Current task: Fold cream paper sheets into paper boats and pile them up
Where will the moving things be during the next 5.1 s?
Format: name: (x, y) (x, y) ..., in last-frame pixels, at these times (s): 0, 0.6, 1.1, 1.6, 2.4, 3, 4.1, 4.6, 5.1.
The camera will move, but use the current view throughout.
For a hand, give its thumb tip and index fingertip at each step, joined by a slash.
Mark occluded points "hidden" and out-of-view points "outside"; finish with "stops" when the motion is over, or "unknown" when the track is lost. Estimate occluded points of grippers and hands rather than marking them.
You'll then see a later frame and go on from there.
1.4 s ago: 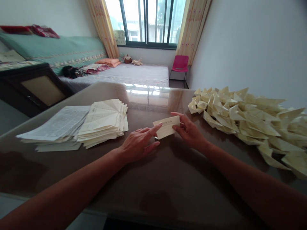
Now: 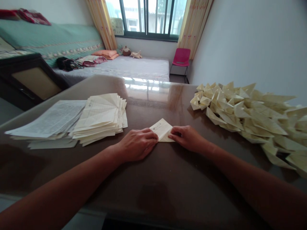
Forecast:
left hand: (155, 145)/(158, 144) (156, 146)/(163, 141) (157, 146)/(163, 141) (158, 147)/(163, 143) (154, 139)/(158, 131) (155, 141)/(159, 139) (161, 139)/(158, 142) (160, 137)/(158, 140) (160, 138)/(159, 140)
right hand: (169, 137)/(173, 139) (169, 136)/(173, 137) (169, 135)/(174, 138) (172, 146)/(165, 142) (176, 141)/(173, 141) (174, 135)/(174, 135) (174, 147)/(169, 145) (170, 150)/(170, 143) (174, 148)/(169, 145)

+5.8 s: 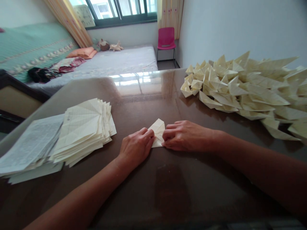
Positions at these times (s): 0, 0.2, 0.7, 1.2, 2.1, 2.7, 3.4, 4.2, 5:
folded cream paper sheet: (158, 134) (157, 134) (159, 132) (160, 134) (164, 130) (161, 132) (159, 134) (155, 135) (155, 134)
left hand: (154, 138)/(151, 140) (151, 135)/(149, 136) (152, 146)/(162, 141) (156, 147)/(161, 140) (154, 144)/(162, 134) (155, 138)/(163, 134) (150, 150)/(161, 135) (153, 148)/(158, 136) (147, 131)/(150, 128)
right hand: (168, 148)/(171, 148) (169, 152)/(170, 152) (166, 160)/(166, 157) (175, 130)/(164, 132) (166, 132)/(169, 127) (173, 123)/(168, 123) (172, 139)/(164, 138) (166, 141)/(165, 140) (164, 130)/(159, 128)

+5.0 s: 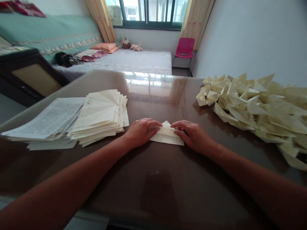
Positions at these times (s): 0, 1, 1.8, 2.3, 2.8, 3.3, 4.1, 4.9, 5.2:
folded cream paper sheet: (166, 134) (167, 133) (167, 133) (169, 133) (168, 134) (169, 134) (180, 114) (169, 140) (164, 137)
left hand: (160, 129)/(162, 127) (163, 140)/(167, 133) (154, 138)/(156, 134) (157, 139)/(162, 134) (159, 137)/(162, 135) (161, 137)/(161, 136) (170, 137)/(172, 132) (162, 139)/(164, 136) (157, 131)/(158, 128)
right hand: (177, 132)/(172, 129) (179, 143)/(170, 133) (188, 145)/(180, 136) (187, 138)/(184, 138) (177, 135)/(179, 132) (176, 135)/(178, 131) (184, 128)/(181, 125) (177, 138)/(169, 137) (175, 141)/(165, 138)

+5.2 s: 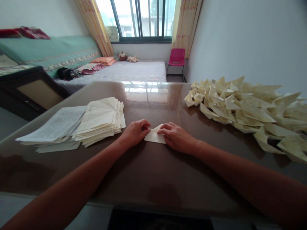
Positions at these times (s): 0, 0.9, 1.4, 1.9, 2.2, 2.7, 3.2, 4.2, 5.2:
folded cream paper sheet: (156, 135) (164, 135) (163, 132) (163, 133) (162, 132) (160, 132) (160, 130) stops
left hand: (150, 130)/(151, 127) (156, 139)/(154, 136) (155, 138)/(155, 136) (155, 137)/(156, 138) (154, 140)/(156, 137) (154, 142)/(158, 136) (154, 143)/(155, 137) (152, 131)/(155, 128) (153, 136)/(164, 133)
right hand: (165, 137)/(157, 135) (172, 131)/(174, 129) (169, 132)/(169, 130) (172, 130)/(171, 124) (174, 132)/(170, 129) (170, 138)/(164, 133) (172, 136)/(171, 137) (171, 130)/(170, 129) (170, 131)/(168, 130)

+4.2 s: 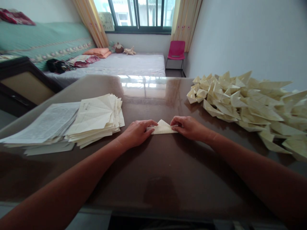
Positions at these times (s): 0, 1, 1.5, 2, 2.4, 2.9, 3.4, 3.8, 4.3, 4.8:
left hand: (153, 130)/(157, 126) (155, 135)/(166, 132) (150, 133)/(158, 132) (155, 138)/(164, 131) (157, 138)/(163, 134) (157, 135)/(163, 133) (158, 134)/(162, 132) (156, 131)/(160, 114) (156, 130)/(158, 126) (157, 130)/(152, 134)
right hand: (174, 128)/(172, 128) (173, 129)/(170, 128) (177, 138)/(174, 137) (179, 140)/(177, 140) (180, 136)/(178, 137) (174, 129)/(176, 127) (175, 132)/(174, 130) (171, 133)/(172, 131) (171, 130)/(173, 128) (171, 132)/(168, 133)

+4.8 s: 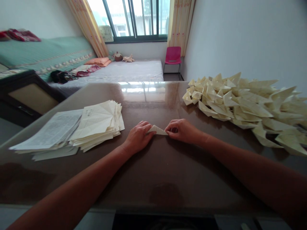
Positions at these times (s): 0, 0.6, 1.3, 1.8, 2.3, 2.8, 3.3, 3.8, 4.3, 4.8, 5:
folded cream paper sheet: (157, 130) (157, 126) (159, 122) (159, 121) (159, 120) (159, 119) (159, 120) (158, 120) (159, 120) (159, 123) (162, 129)
left hand: (155, 132)/(150, 136) (154, 130)/(153, 129) (148, 121)/(147, 121) (151, 124)/(150, 122) (151, 124)/(150, 121) (147, 119)/(147, 119) (150, 124)/(150, 120) (151, 124)/(149, 126) (153, 124)/(149, 128) (154, 126)/(148, 131) (158, 131)/(152, 135)
right hand: (168, 133)/(165, 134) (168, 129)/(168, 132) (169, 126)/(170, 129) (168, 125)/(169, 128) (169, 124)/(170, 127) (168, 124)/(170, 127) (169, 123)/(170, 126) (168, 123)/(170, 127) (169, 123)/(173, 128) (168, 125)/(170, 127) (164, 138)/(159, 118)

